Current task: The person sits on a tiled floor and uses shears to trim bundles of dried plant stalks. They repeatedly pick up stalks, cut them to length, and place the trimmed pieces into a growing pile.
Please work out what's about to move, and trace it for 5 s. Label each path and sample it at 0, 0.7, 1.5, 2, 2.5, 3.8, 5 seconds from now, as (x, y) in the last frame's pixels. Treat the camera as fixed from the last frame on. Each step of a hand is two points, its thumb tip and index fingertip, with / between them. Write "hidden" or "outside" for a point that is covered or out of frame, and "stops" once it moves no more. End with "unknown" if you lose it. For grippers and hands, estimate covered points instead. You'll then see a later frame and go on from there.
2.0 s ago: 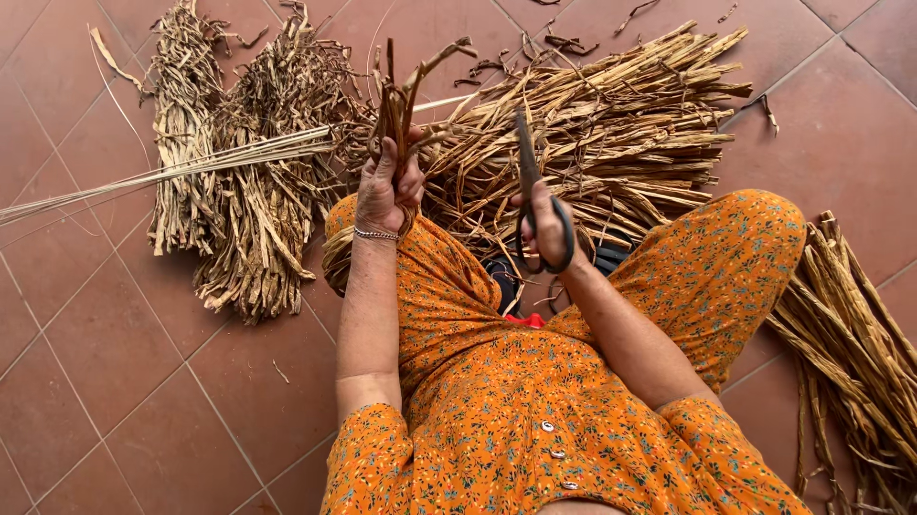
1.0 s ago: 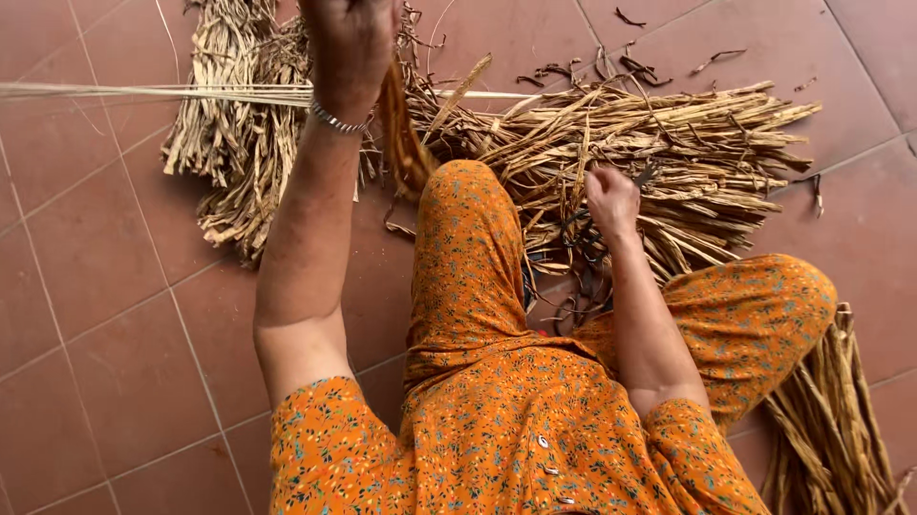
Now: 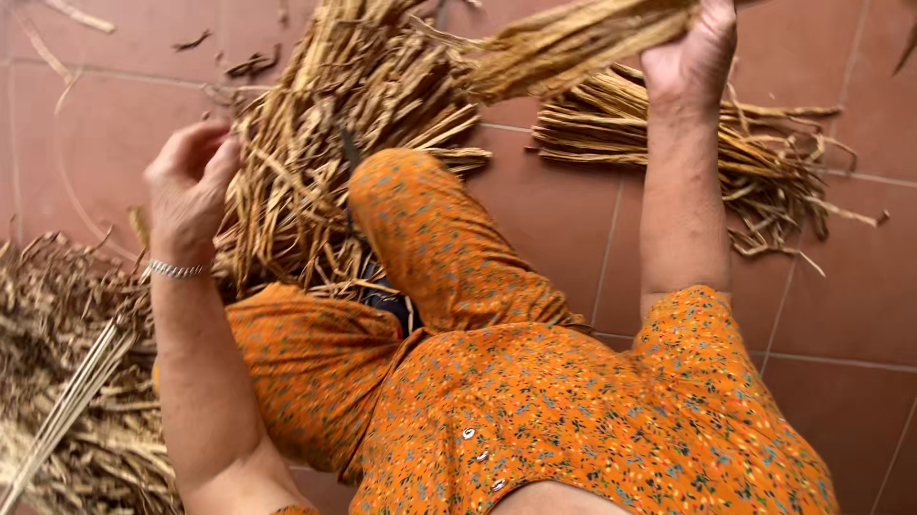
bunch of dried stalks: (501, 144) (723, 136) hidden hidden hidden hidden hidden
bunch of dried stalks: hidden hidden hidden (290, 93) (265, 80) (327, 112) (319, 117)
left hand: (238, 143)/(228, 120) (268, 182)/(264, 174) (288, 125)/(239, 127) (320, 85)/(271, 87) (283, 82)/(262, 74) (354, 159)/(295, 131) (332, 136)/(309, 123)

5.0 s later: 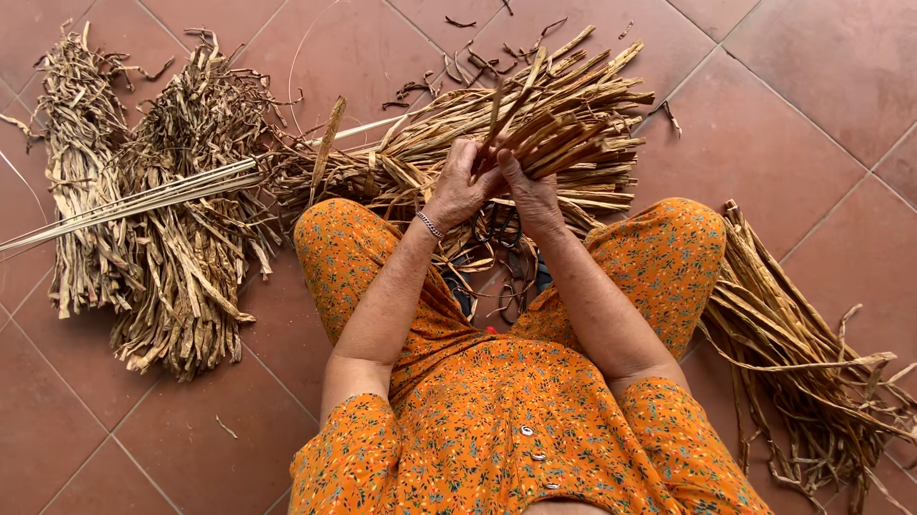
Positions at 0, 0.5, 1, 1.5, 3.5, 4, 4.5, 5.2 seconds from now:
bunch of dried stalks: (509, 150) (515, 159) (512, 167) (485, 136) hidden (615, 23) (417, 72) (387, 224)
left hand: (505, 169)/(494, 148) (513, 189)/(511, 158) (514, 195)/(518, 174) (501, 159)/(501, 137) (375, 173)/(364, 146) (648, 60)/(598, 0) outside/(281, 28) (244, 323)/(288, 310)
right hand: (507, 154)/(499, 147) (520, 159)/(488, 140) (595, 123)/(602, 72) (532, 160)/(545, 107) unknown

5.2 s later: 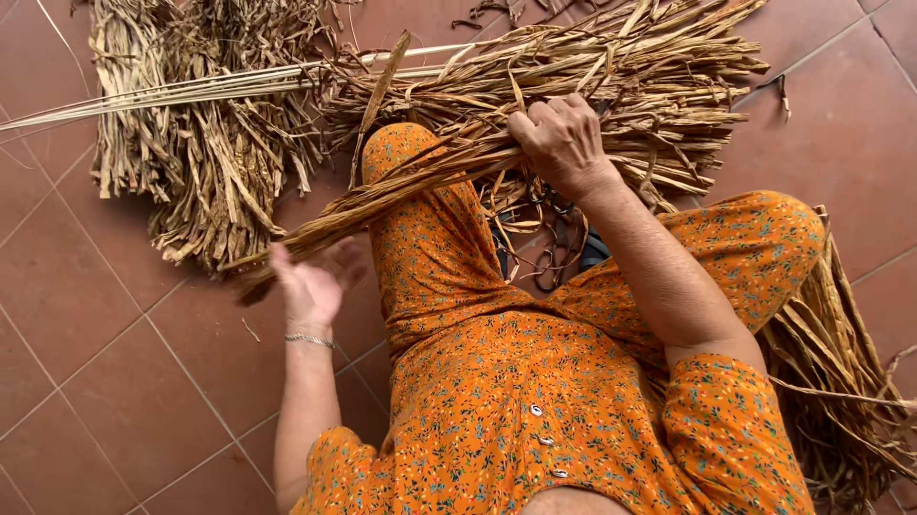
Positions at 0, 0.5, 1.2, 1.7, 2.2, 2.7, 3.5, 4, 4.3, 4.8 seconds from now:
black-handled shears: (565, 203) (565, 203) (565, 203) (565, 203) (572, 158) (575, 147) (585, 200) (548, 164) (569, 154) (563, 169)
bunch of dried stalks: (437, 169) (464, 157) (469, 169) (464, 134) (412, 117) (432, 89) (439, 106) (453, 133) (441, 132) (429, 122)
left hand: (276, 248)/(321, 241) (400, 168)/(393, 153) (537, 156)/(518, 73) (481, 137)/(482, 136) (431, 96)/(439, 101) (445, 85)/(453, 87) (470, 80)/(465, 40) (498, 111)/(498, 67) (483, 104)/(480, 78) (463, 109)/(466, 103)
right hand: (511, 122)/(529, 128) (513, 116)/(533, 121) (505, 124)/(509, 119) (612, 66)/(641, 23) (545, 180)/(558, 181) (546, 172)/(580, 152) (569, 202)/(576, 179) (539, 169)/(547, 141) (560, 173)/(551, 152) (563, 173)/(560, 139)

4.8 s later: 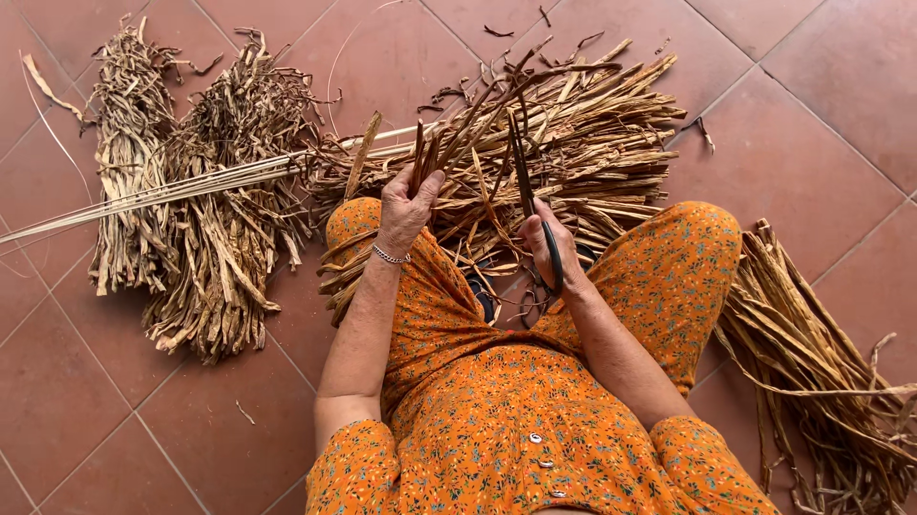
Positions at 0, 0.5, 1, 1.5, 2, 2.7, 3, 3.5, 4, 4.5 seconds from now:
black-handled shears: (532, 212) (549, 193) (544, 188) (543, 190) (545, 193) (536, 209) (549, 201) (496, 245) (530, 218) (516, 231)
bunch of dried stalks: (413, 189) (422, 196) (424, 205) (430, 207) (430, 210) (409, 204) (406, 203) (393, 204) (406, 210) (412, 212)
left hand: (441, 175)/(442, 171) (450, 192)/(453, 185) (451, 190)/(458, 191) (456, 195)/(455, 198) (462, 201)/(452, 197) (434, 191)/(440, 188) (430, 188)/(439, 183) (402, 170)/(420, 175) (433, 195)/(437, 189) (448, 195)/(449, 182)
right hand: (534, 217)/(528, 191) (540, 201)/(542, 172) (543, 195)/(522, 194) (545, 200)/(523, 178) (552, 203)/(521, 194) (540, 215)/(523, 190) (557, 206)/(528, 206) (518, 245)/(479, 247) (552, 216)/(510, 220) (527, 243)/(509, 223)

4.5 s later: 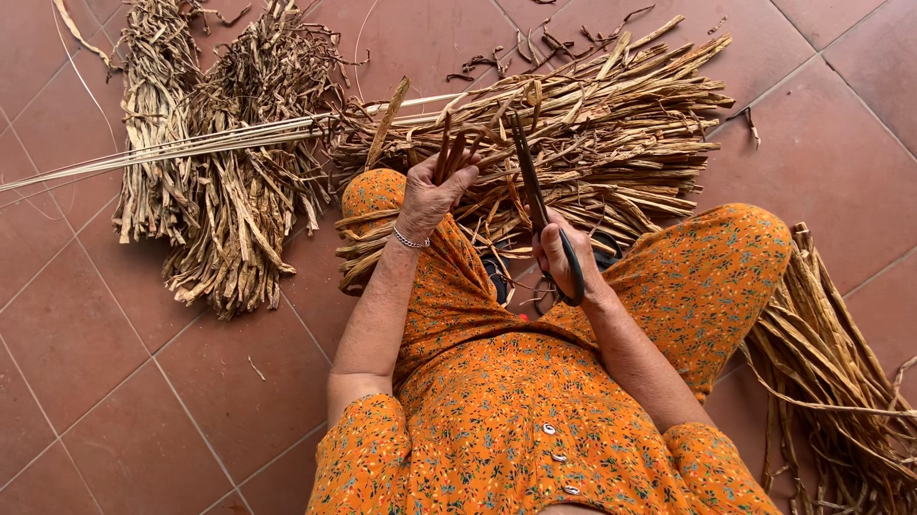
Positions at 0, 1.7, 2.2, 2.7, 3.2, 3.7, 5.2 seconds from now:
black-handled shears: (540, 215) (553, 194) (553, 194) (553, 194) (553, 194) (553, 194) (702, 213)
bunch of dried stalks: (433, 186) hidden hidden (912, 404) (855, 397) hidden hidden
right hand: (550, 228)/(532, 205) (503, 134)/(526, 84) (737, 72)/(765, 40) outside outside unknown

